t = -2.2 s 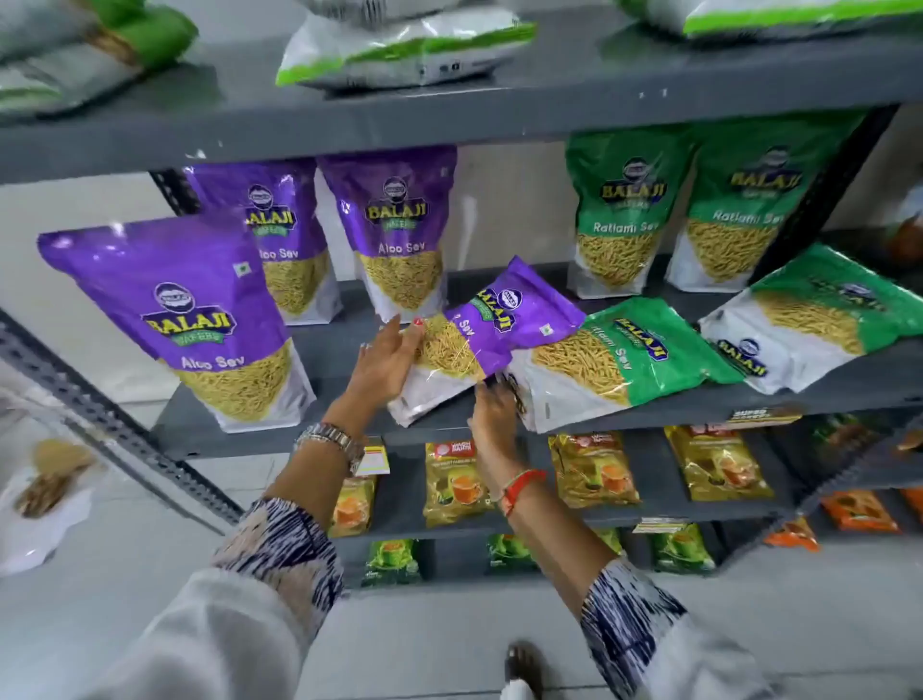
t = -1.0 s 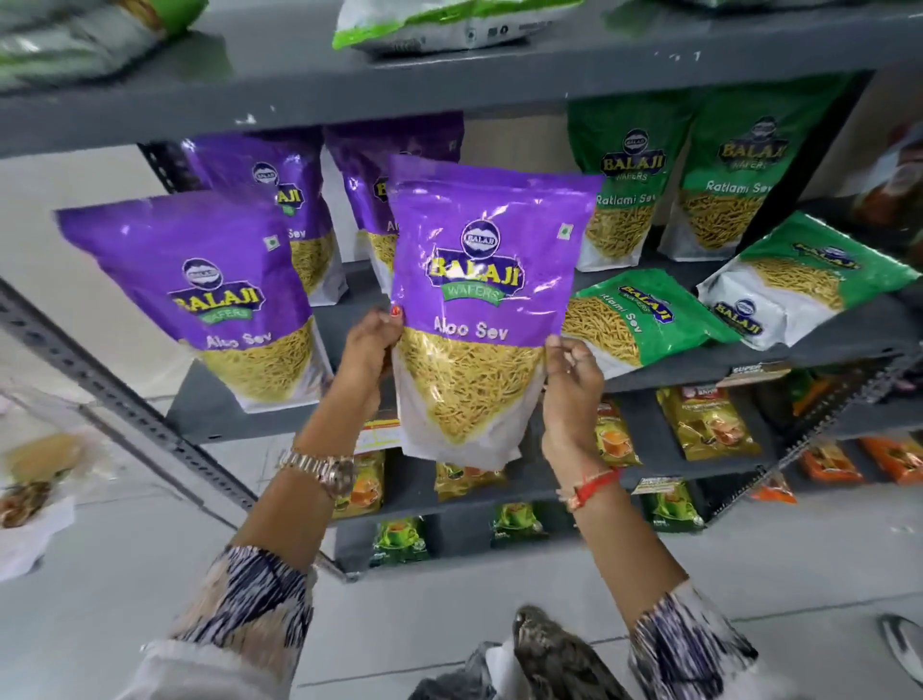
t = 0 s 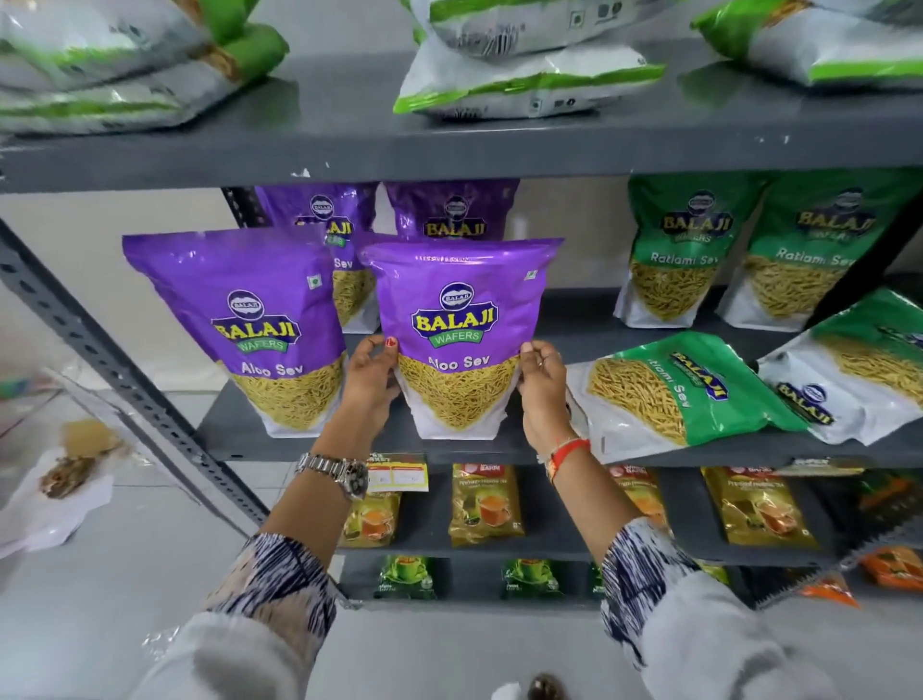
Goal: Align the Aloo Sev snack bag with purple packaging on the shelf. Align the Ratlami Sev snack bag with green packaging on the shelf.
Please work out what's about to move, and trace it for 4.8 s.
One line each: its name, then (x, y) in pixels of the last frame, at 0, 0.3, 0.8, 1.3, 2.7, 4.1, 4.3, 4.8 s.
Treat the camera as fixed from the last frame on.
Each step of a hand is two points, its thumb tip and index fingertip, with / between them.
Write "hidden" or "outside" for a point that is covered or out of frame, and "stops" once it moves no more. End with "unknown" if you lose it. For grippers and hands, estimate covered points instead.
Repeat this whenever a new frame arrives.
purple Aloo Sev bag: (456, 338) (455, 337) (418, 339) stops
green Ratlami Sev bag: (671, 393) (671, 393) (671, 393) (668, 391) (694, 332) (711, 322) stops
green Ratlami Sev bag: (858, 368) (858, 368) (858, 368) (858, 368) (858, 368) (888, 386) (903, 391) outside
left hand: (395, 345)/(397, 345) (397, 349)/(399, 340) (582, 375)/(588, 367) (637, 358)/(636, 365) (610, 335)/(627, 330) (823, 364)/(823, 370) (828, 386)/(840, 394) (825, 444)/(860, 450)
right hand: (527, 341)/(518, 345) (526, 345)/(524, 336) (685, 431)/(707, 448) (698, 435)/(692, 434) (766, 340)/(761, 336) outside outside outside

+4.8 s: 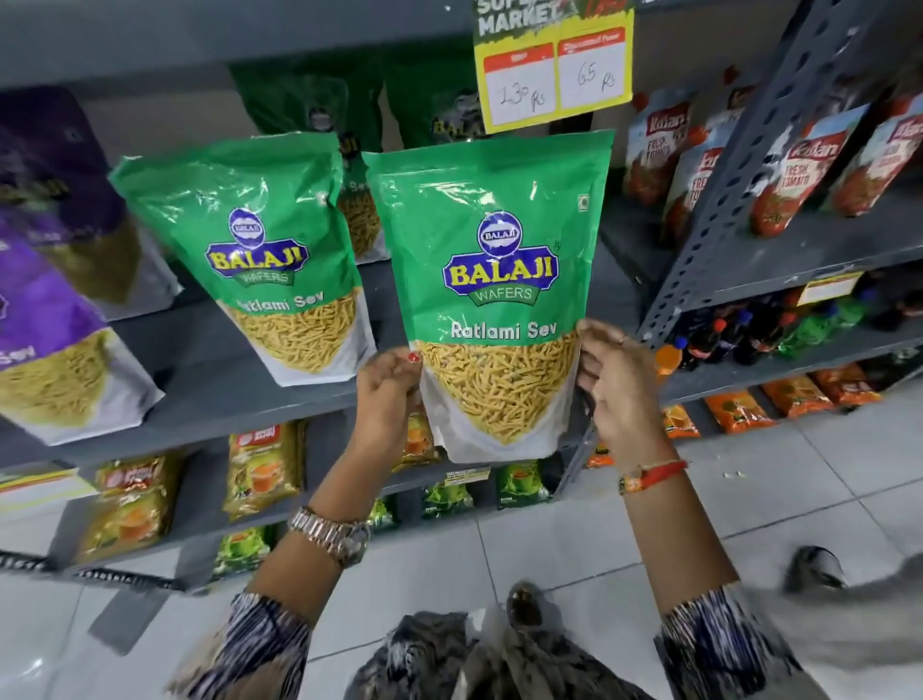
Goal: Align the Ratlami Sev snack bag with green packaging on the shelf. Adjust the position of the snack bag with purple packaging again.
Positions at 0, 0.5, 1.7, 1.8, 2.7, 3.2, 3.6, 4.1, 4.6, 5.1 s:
purple Aloo Sev bag: (43, 354) (43, 354) (43, 354) (43, 354) (43, 354) (43, 354) (43, 354) (43, 354) outside outside
green Ratlami Sev bag: (267, 267) (267, 267) (267, 267) (267, 267) (347, 253) (353, 259) (356, 276) stops
green Ratlami Sev bag: (498, 300) (505, 236) (530, 225) stops
left hand: (413, 366)/(423, 368) (435, 280)/(443, 278) (364, 337)/(377, 341) (287, 352)/(297, 359) (305, 303)/(301, 292) (311, 309)/(304, 295) (199, 386)/(201, 371) outside outside outside
right hand: (578, 334)/(574, 324) (569, 244)/(566, 236) (529, 301)/(537, 296) (462, 316)/(467, 311) (393, 282)/(422, 276) (399, 290)/(422, 281) (356, 361)/(370, 351) (97, 356)/(140, 338) (62, 357)/(103, 340) outside/(15, 368)

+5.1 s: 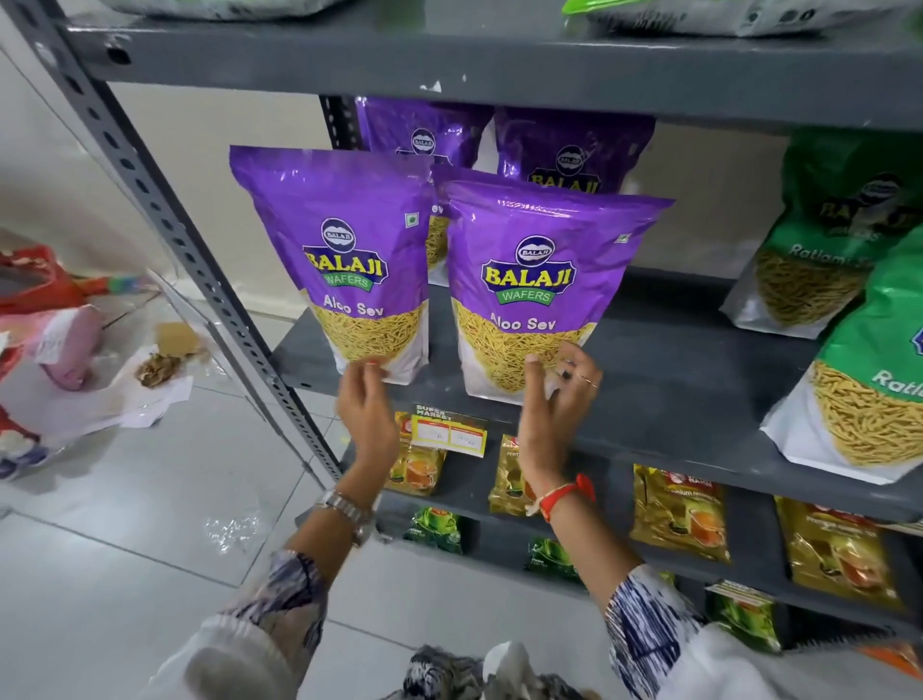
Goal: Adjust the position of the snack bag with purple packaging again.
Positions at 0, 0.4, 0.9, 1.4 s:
left hand: (373, 366)/(384, 362) (309, 293)/(310, 299) (307, 307)/(304, 305) (353, 348)/(330, 338)
right hand: (534, 354)/(553, 344) (398, 327)/(439, 314) (401, 326)/(430, 313) (540, 383)/(554, 367)

